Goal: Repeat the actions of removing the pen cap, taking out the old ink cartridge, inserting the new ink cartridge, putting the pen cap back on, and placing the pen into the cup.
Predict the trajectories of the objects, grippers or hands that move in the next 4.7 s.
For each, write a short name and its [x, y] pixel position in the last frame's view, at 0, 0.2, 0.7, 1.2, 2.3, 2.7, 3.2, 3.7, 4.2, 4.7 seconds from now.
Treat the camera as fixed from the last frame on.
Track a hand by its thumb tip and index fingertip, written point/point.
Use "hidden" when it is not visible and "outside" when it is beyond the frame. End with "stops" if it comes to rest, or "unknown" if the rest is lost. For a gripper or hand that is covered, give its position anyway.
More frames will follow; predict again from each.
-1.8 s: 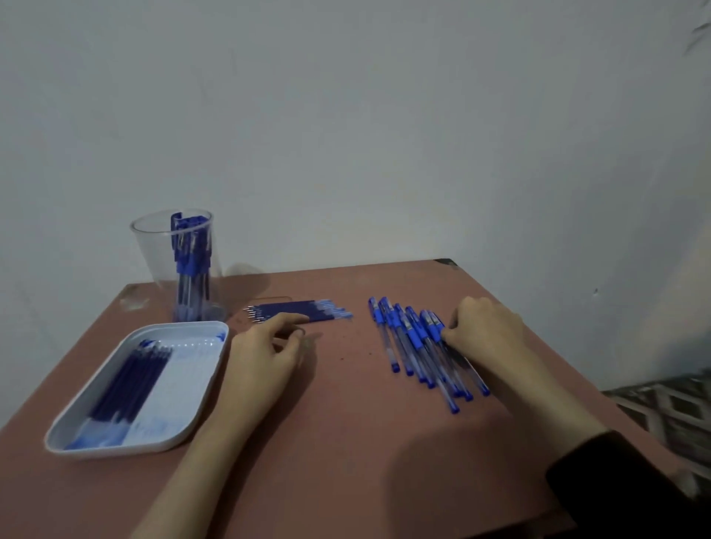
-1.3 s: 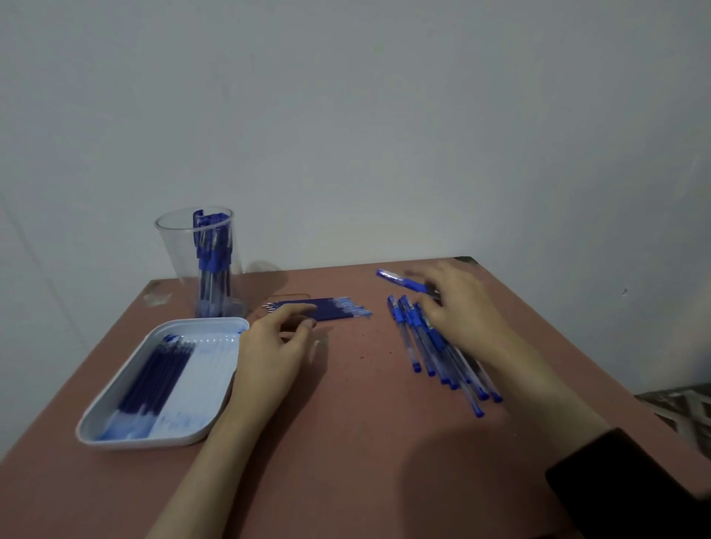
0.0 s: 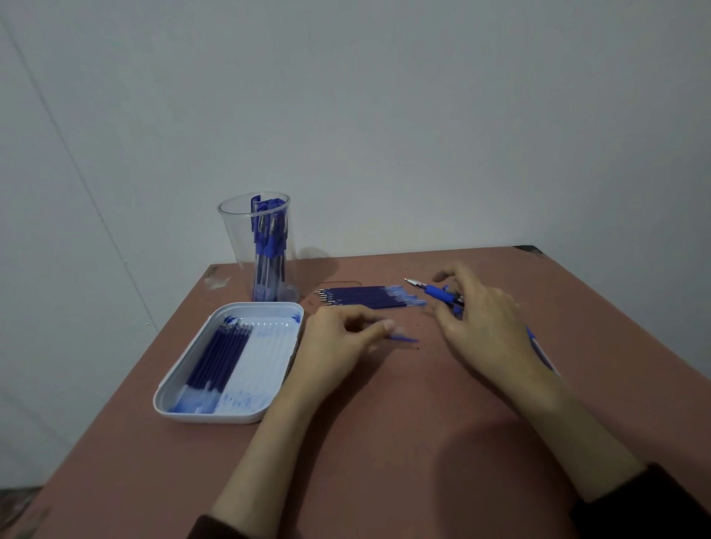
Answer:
blue grip pen barrel: [455, 300] [456, 297] [419, 334] [407, 311] [439, 305] [439, 306] [428, 318] [428, 315] [454, 298] [450, 299]
clear pen cap with blue clip: [398, 337] [414, 376] stops
metal pen tip cone: [414, 283] [415, 279] [383, 283] [372, 288] [389, 334] [394, 348] stops
blue ink cartridge: hidden hidden hidden hidden [398, 283] [400, 282] [390, 311] [388, 315] [365, 307] [380, 310]
left hand: [393, 321]/[398, 325] [415, 363]/[411, 360] [389, 294]/[405, 283] [393, 288]/[386, 284] [383, 308]/[379, 299] [392, 354]/[405, 327] [390, 308]/[394, 298] [381, 320]/[383, 307] [342, 303]/[346, 295] [363, 302]/[368, 288]
right hand: [436, 299]/[433, 281] [432, 292]/[434, 291] [395, 296]/[412, 343] [388, 309]/[374, 307] [412, 301]/[411, 292] [416, 300]/[415, 292] [403, 317]/[399, 308] [405, 319]/[403, 310] [436, 300]/[429, 290] [429, 298]/[424, 288]

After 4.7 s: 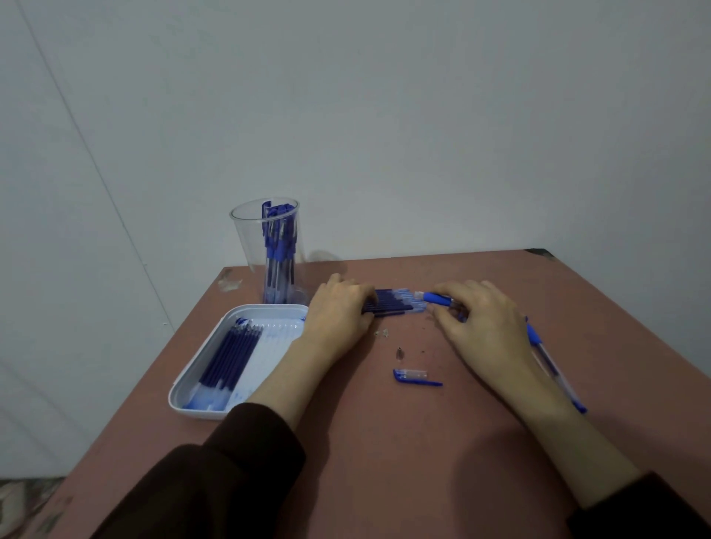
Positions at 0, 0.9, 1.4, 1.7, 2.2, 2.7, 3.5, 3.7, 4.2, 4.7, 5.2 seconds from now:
blue grip pen barrel: [453, 303] [442, 311] [441, 312] [442, 312] [443, 315] [444, 318] [459, 308] [468, 312] [443, 316] [436, 318] [436, 304]
metal pen tip cone: [400, 353] [400, 353] [400, 353] [400, 353] [400, 353] [400, 353] [400, 353] [394, 337] [378, 293] [394, 299] [402, 282]
blue ink cartridge: hidden hidden [249, 360] [265, 336] [350, 289] [351, 292] [413, 243] [447, 248] [400, 299] hidden hidden
left hand: [369, 305]/[375, 292] [263, 348]/[248, 346] [257, 349]/[239, 347] [273, 301]/[274, 313] [345, 283]/[336, 272] [347, 285]/[337, 277] [406, 320]/[408, 308] [411, 354]/[412, 341] [379, 294]/[382, 286] [394, 302]/[392, 279] [396, 286]/[407, 287]
right hand: [434, 302]/[429, 292] [426, 314]/[420, 302] [425, 317]/[420, 304] [426, 316]/[419, 303] [422, 313]/[416, 299] [423, 317]/[414, 305] [430, 284]/[429, 279] [447, 273]/[437, 270] [411, 312]/[407, 300] [406, 313]/[396, 305] [410, 300]/[400, 293]

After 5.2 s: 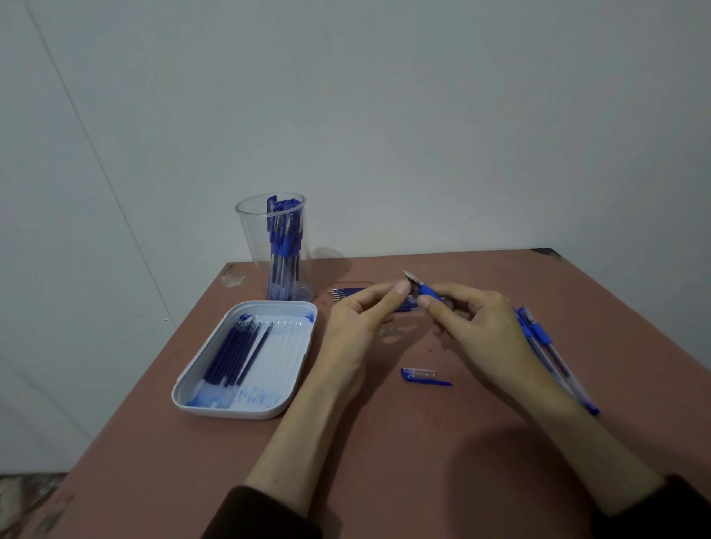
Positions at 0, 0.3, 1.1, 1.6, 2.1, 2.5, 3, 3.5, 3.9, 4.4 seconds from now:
blue grip pen barrel: [447, 302] [439, 306] [443, 334] [463, 312] [460, 306] [449, 313] [446, 316] [442, 305] [347, 253] [255, 197]
clear pen cap with blue clip: [423, 377] [423, 377] [423, 377] [430, 378] [390, 308] [394, 312] [396, 315] [393, 296] [290, 223] [248, 149]
metal pen tip cone: [412, 279] [404, 287] [404, 287] [434, 259] [414, 300] [404, 311] hidden hidden hidden hidden
left hand: [407, 283]/[416, 284] [406, 291]/[413, 284] [409, 289]/[420, 288] [434, 381]/[432, 367] [398, 317]/[397, 305] [404, 320]/[404, 308] [411, 322]/[410, 308] [407, 305]/[403, 284] [302, 225]/[298, 212] [245, 153]/[245, 133]
right hand: [420, 297]/[410, 290] [413, 303]/[401, 297] [415, 304]/[397, 324] [445, 276]/[425, 278] [438, 304]/[422, 296] [430, 313]/[415, 305] [425, 316]/[418, 316] [425, 300]/[411, 294] [413, 311]/[400, 283] [413, 322]/[400, 300]

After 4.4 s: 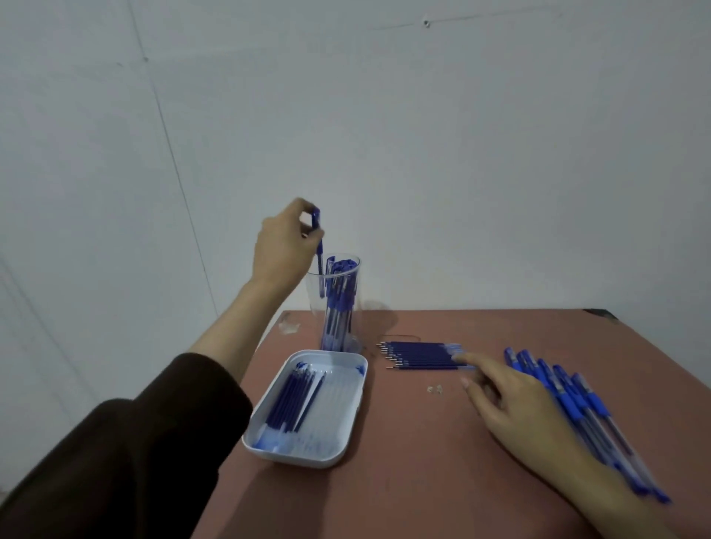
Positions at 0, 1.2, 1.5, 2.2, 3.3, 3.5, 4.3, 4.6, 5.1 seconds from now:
blue grip pen barrel: [619, 433] [633, 441] [636, 443] [520, 376] [545, 368] [538, 367] [474, 397] [489, 379] [492, 389]
clear pen cap with blue clip: [581, 385] [585, 386] [586, 387] [467, 362] [464, 403] [478, 440] stops
metal pen tip cone: hidden hidden hidden hidden [503, 342] [498, 336] [445, 363] [464, 346] [448, 366]
left hand: [314, 226]/[315, 210] [434, 371]/[448, 357] [446, 389]/[460, 377] [432, 375]/[444, 345] [462, 394]/[459, 392] [474, 432]/[469, 424] [456, 354]/[450, 358] [441, 359]/[440, 334] [447, 361]/[447, 359]
right hand: [462, 384]/[449, 360] [574, 379]/[559, 368] [608, 401]/[614, 407] [489, 373]/[473, 359] [518, 360]/[515, 346] [507, 353]/[506, 343] [453, 373]/[443, 378] [472, 360]/[464, 357] [459, 377]/[458, 369]

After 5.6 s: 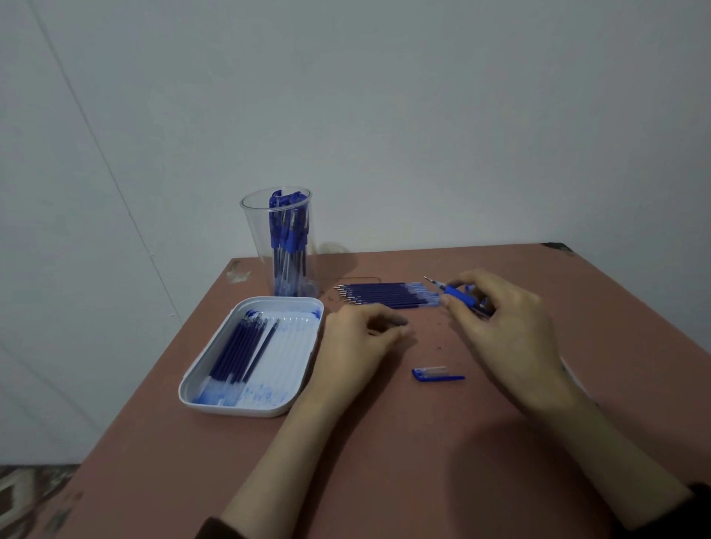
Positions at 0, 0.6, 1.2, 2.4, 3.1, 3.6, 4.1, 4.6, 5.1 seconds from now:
blue grip pen barrel: [478, 307] [473, 313] [453, 318] [491, 304] [486, 308] [475, 310] [470, 311] [465, 315] [465, 315]
metal pen tip cone: [406, 322] [405, 344] stops
blue ink cartridge: [432, 281] [427, 290] [413, 318] [399, 313] [392, 312] stops
blue ink cartridge: [260, 353] [260, 353] [260, 353] [260, 353] hidden hidden [267, 352] [356, 287] [367, 281]
left hand: [410, 326]/[410, 320] [407, 344]/[419, 323] [406, 313]/[411, 311] [376, 304]/[384, 299] [337, 301]/[321, 292] [318, 311]/[307, 334] [270, 338]/[264, 339] [340, 267]/[341, 252] [359, 276]/[355, 262]
right hand: [444, 297]/[447, 289] [439, 305]/[440, 297] [428, 323]/[420, 314] [460, 300]/[455, 290] [456, 300]/[449, 292] [454, 309]/[447, 297] [451, 312]/[445, 301] [439, 314]/[431, 299] [437, 311]/[429, 299]

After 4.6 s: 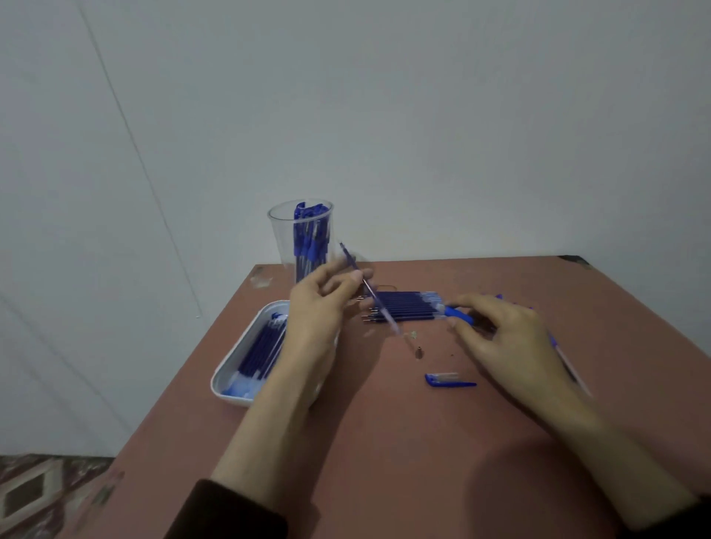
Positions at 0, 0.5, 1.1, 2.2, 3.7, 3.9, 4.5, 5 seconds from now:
blue grip pen barrel: [478, 323] [478, 324] [498, 325] [475, 323] [468, 343] [480, 329] [491, 321] [470, 332]
clear pen cap with blue clip: [447, 380] [447, 380] [447, 380] [447, 380] [447, 380] [447, 380] [414, 326] [421, 335]
metal pen tip cone: [419, 352] [419, 352] [419, 352] [428, 306] [433, 292] [452, 277] [439, 316] [426, 334]
blue ink cartridge: [374, 295] [385, 289] [457, 249] hidden hidden hidden hidden hidden
left hand: [359, 275]/[360, 261] [376, 284]/[374, 271] [429, 323]/[432, 316] [429, 310]/[423, 279] [439, 289]/[452, 291] [463, 326]/[460, 308] [421, 333]/[420, 322] [432, 340]/[435, 327]
right hand: [452, 322]/[445, 308] [451, 320]/[443, 307] [476, 285]/[468, 278] [445, 316]/[435, 312] [447, 304]/[436, 331] [461, 293]/[441, 294] [470, 324]/[451, 316] [455, 339]/[435, 327]

